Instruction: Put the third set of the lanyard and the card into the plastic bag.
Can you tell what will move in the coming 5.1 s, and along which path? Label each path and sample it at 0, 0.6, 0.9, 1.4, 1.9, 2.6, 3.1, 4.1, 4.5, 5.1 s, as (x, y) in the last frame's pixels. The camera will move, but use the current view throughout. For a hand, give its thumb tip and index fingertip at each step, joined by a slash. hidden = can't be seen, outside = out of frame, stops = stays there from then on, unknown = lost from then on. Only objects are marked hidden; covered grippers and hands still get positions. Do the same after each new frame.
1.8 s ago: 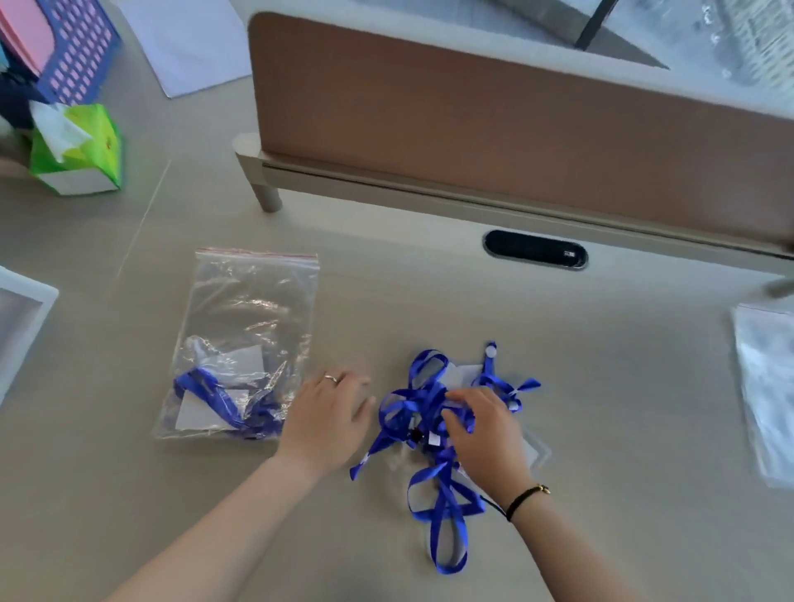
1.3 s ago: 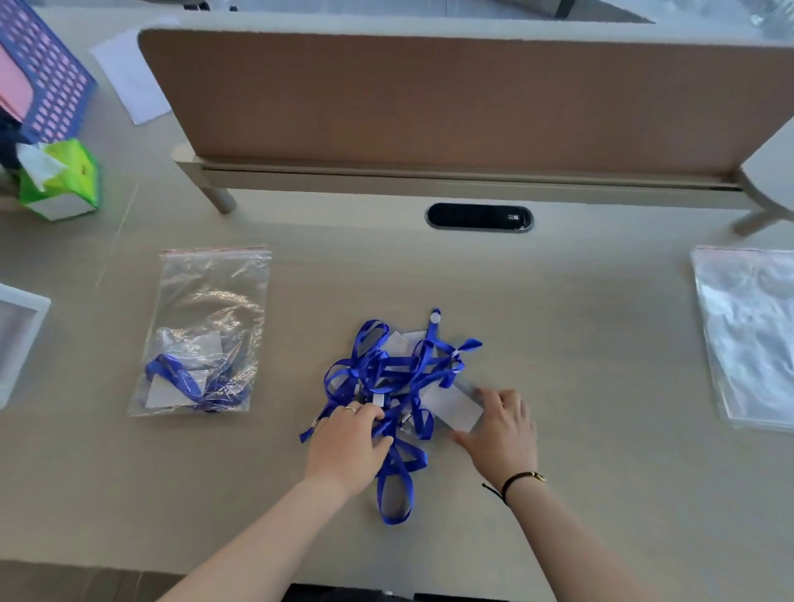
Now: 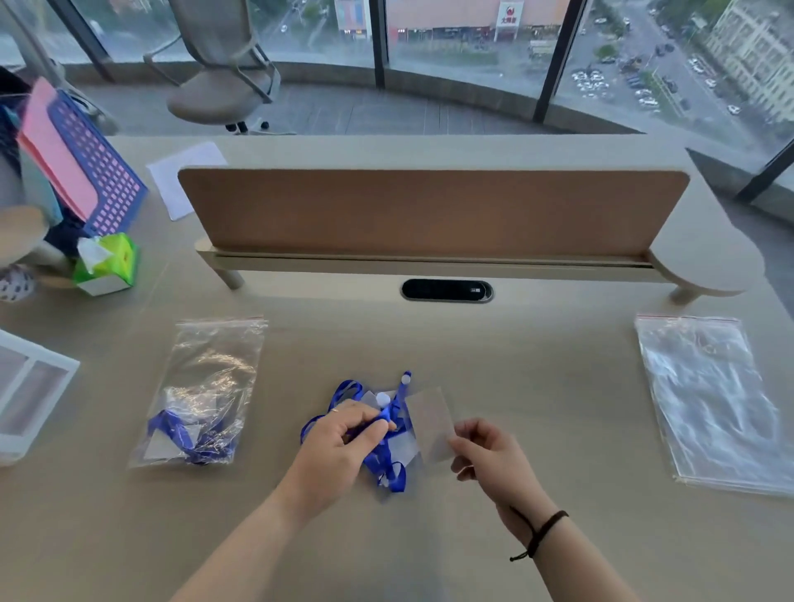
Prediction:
blue lanyard: (386, 447) (436, 394) (463, 360) (440, 355) (475, 358) (516, 375) (551, 412) (600, 459) (669, 461) (784, 423)
card in clear holder: (431, 425) (459, 375) (458, 402) (455, 392) (464, 381) (511, 365) (550, 408) (561, 458) (652, 447) (785, 389)
left hand: (380, 426)/(389, 438) (443, 340)/(465, 355) (485, 314)/(502, 302) (343, 278)/(340, 284) (375, 377)/(384, 362) (507, 420)/(510, 408) (493, 420)/(521, 424) (533, 422)/(554, 442) (606, 412)/(613, 421) (730, 354)/(731, 375)
right hand: (452, 444)/(448, 444) (449, 405)/(432, 366) (406, 402)/(413, 395) (470, 396)/(473, 397) (480, 375)/(481, 373) (517, 363)/(519, 369) (547, 404)/(553, 404) (564, 465)/(561, 473) (670, 430)/(700, 395) (760, 385)/(738, 391)

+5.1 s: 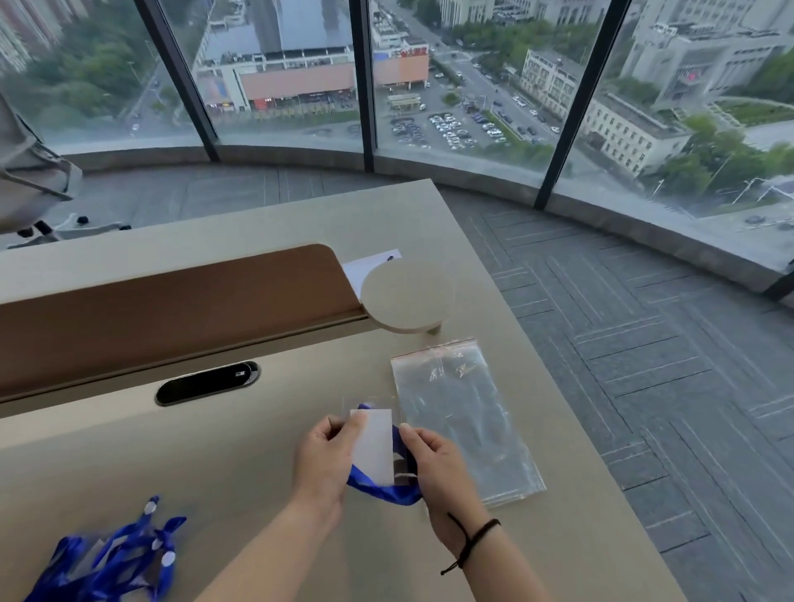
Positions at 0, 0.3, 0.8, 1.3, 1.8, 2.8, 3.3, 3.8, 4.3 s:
blue lanyard: (387, 478) (407, 444) (417, 392) (414, 394) (384, 412) (169, 532) (147, 534) (150, 518) (149, 546)
card in clear holder: (372, 447) (397, 413) (406, 399) (402, 398) (365, 409) (156, 532) (127, 536) (122, 502) (146, 551)
clear zip bag: (463, 416) (463, 416) (463, 416) (454, 432) (447, 434) (252, 566) (217, 581) (225, 578) (218, 586)
left hand: (367, 411)/(360, 436) (388, 389)/(387, 395) (393, 385)/(398, 378) (389, 381)/(392, 375) (352, 393)/(352, 382) (128, 504)/(142, 489) (86, 515)/(90, 504) (83, 507)/(84, 492) (137, 522)/(129, 524)
right hand: (400, 432)/(383, 444) (415, 404)/(404, 408) (431, 361)/(429, 362) (433, 354)/(432, 352) (414, 385)/(417, 393) (231, 534)/(221, 532) (212, 544)/(194, 513) (188, 556)/(178, 498) (190, 552)/(207, 461)

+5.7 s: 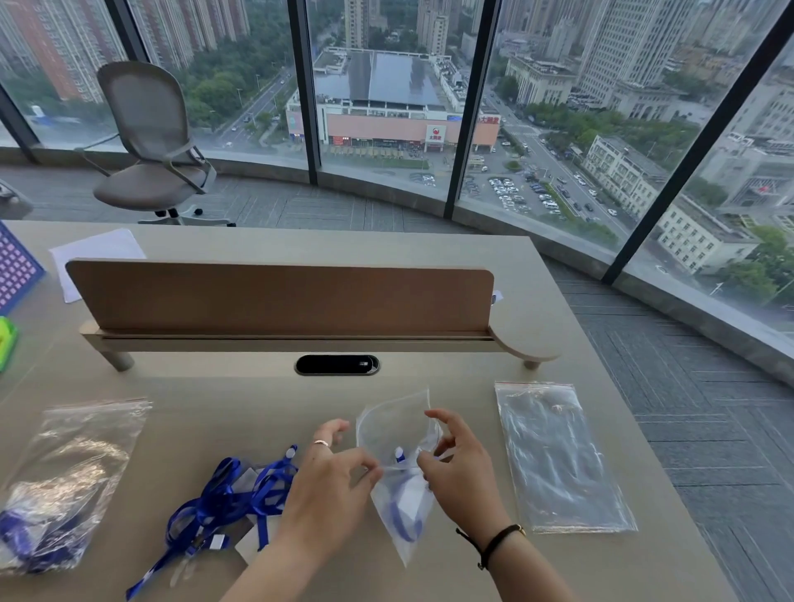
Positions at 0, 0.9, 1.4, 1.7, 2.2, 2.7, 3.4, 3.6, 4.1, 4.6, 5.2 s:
blue lanyard: (403, 503) (342, 496) (313, 497) (269, 490) (224, 555) outside outside outside (27, 533) (58, 534) (59, 528)
card in clear holder: (408, 501) (341, 502) (304, 505) (259, 498) (211, 569) outside outside outside (12, 531) (49, 533) (43, 530)
clear zip bag: (399, 472) (355, 467) (316, 467) (269, 465) (224, 509) (52, 555) outside (0, 490) (57, 478) (69, 476) (56, 480)
left hand: (383, 473)/(380, 476) (301, 434)/(314, 427) (242, 441)/(246, 439) (185, 443)/(190, 441) (135, 512)/(142, 511) outside outside outside (11, 472)/(13, 446) (51, 512)/(67, 499) (52, 507)/(70, 476)
right hand: (422, 455)/(418, 416) (429, 444)/(431, 446) (383, 433)/(387, 436) (329, 431)/(332, 434) (287, 438)/(287, 435) (141, 492)/(133, 480) (36, 429)/(28, 428) (67, 403)/(55, 402) (132, 392)/(130, 392) (30, 521)/(67, 483) (58, 524)/(91, 473)

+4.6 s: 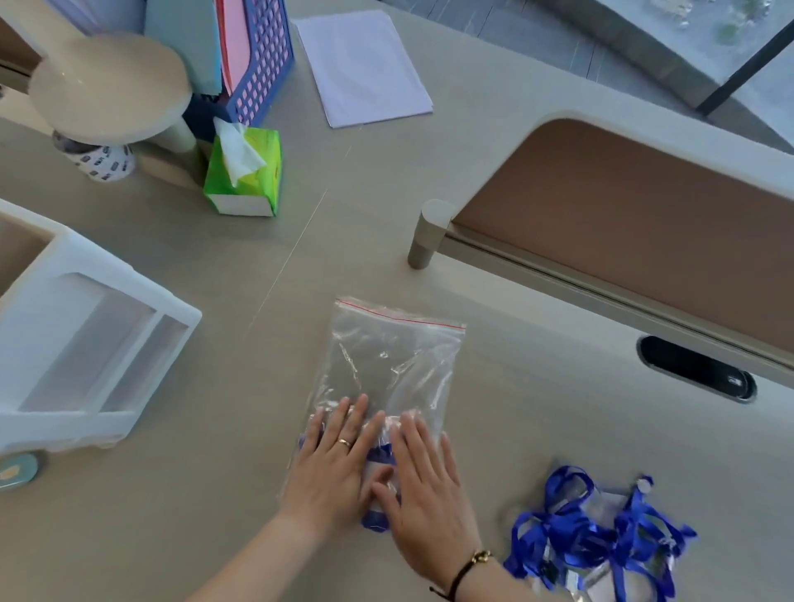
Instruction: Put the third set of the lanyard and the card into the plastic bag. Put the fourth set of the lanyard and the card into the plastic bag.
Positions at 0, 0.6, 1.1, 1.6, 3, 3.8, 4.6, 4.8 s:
blue lanyard: (378, 478) (397, 487) (401, 515) stops
card in clear holder: (376, 479) (385, 488) (389, 510) stops
clear zip bag: (378, 403) (387, 423) (413, 452) stops
blue lanyard: hidden hidden (563, 502) (563, 502) (563, 502) (604, 543) (648, 495) (635, 489)
card in clear holder: hidden (604, 597) (604, 597) (604, 597) (646, 599) outside outside outside
left hand: (384, 462)/(373, 427) (405, 474)/(396, 419) (549, 584)/(547, 557) outside/(579, 570) outside outside outside outside
right hand: (379, 480)/(397, 429) (420, 506)/(441, 442) outside/(605, 595) outside outside outside outside outside

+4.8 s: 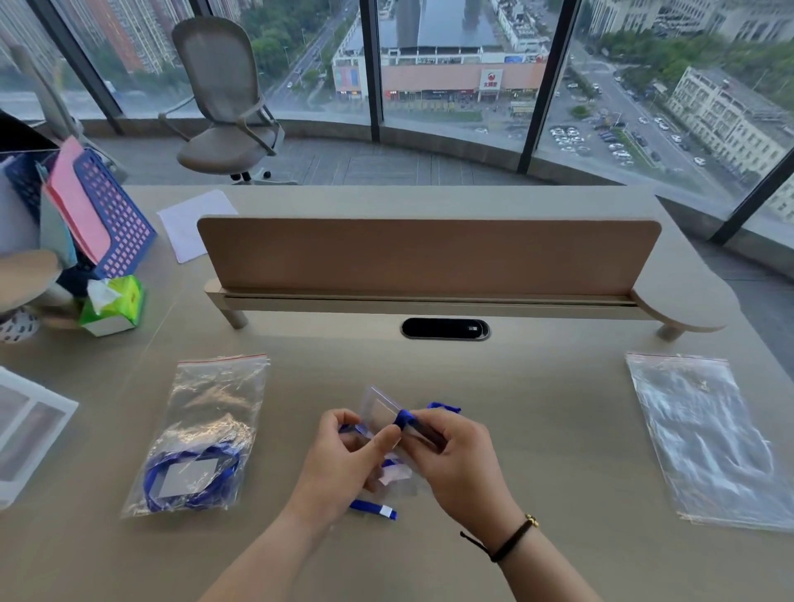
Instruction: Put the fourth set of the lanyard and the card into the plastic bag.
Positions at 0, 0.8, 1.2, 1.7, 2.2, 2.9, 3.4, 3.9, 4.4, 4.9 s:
blue lanyard: (407, 422) (434, 417) (435, 432) (467, 422) (499, 431) (545, 432) (586, 418) (589, 405) (586, 401) (574, 396)
card in clear holder: (391, 425) (454, 399) (457, 411) (462, 428) (466, 417) (563, 414) (658, 405) (668, 386) (662, 377) (652, 373)
clear zip bag: (706, 438) (706, 438) (706, 438) (706, 438) (706, 438) (706, 438) (706, 438) (706, 438) (691, 455) (694, 450)
left hand: (398, 430)/(366, 422) (406, 448)/(417, 460) (461, 411)/(470, 414) (442, 445)/(457, 449) (459, 396)/(497, 421) (568, 428)/(585, 418) (659, 404)/(640, 385) (666, 379)/(663, 369) (659, 371)/(659, 363) (650, 366)/(646, 357)
right hand: (398, 432)/(395, 439) (479, 398)/(472, 411) (464, 484)/(458, 487) (485, 426)/(465, 409) (506, 452)/(489, 431) (577, 473)/(578, 434) (720, 414)/(718, 399) (707, 372)/(700, 357) (693, 365)/(676, 356) (685, 365)/(683, 370)

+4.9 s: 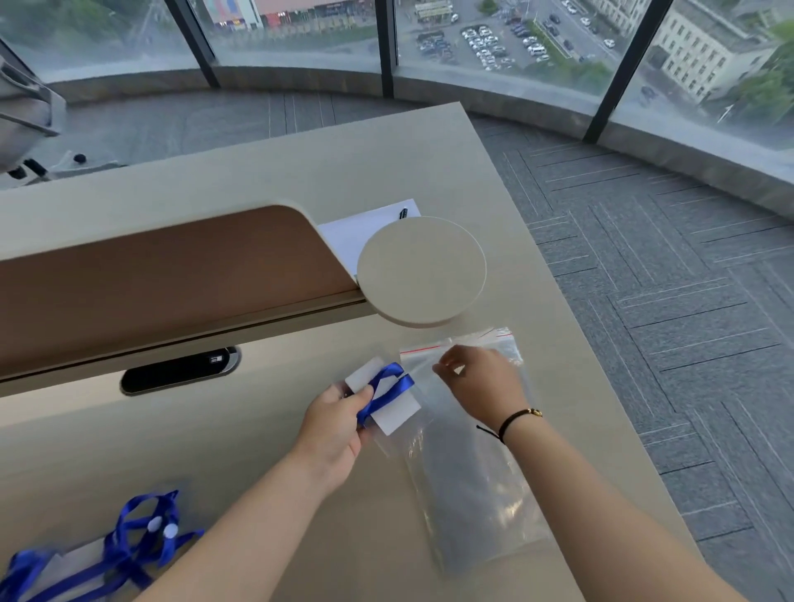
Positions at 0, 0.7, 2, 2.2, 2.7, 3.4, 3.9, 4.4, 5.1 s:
blue lanyard: (386, 391) (163, 588) outside outside outside outside outside outside outside
card in clear holder: (382, 396) (169, 599) outside outside outside outside outside outside outside
clear zip bag: (469, 457) (330, 577) outside outside outside outside outside outside outside
left hand: (371, 391)/(375, 375) outside/(176, 543) outside outside outside outside outside outside outside
right hand: (437, 364)/(441, 368) outside outside outside outside outside outside outside outside

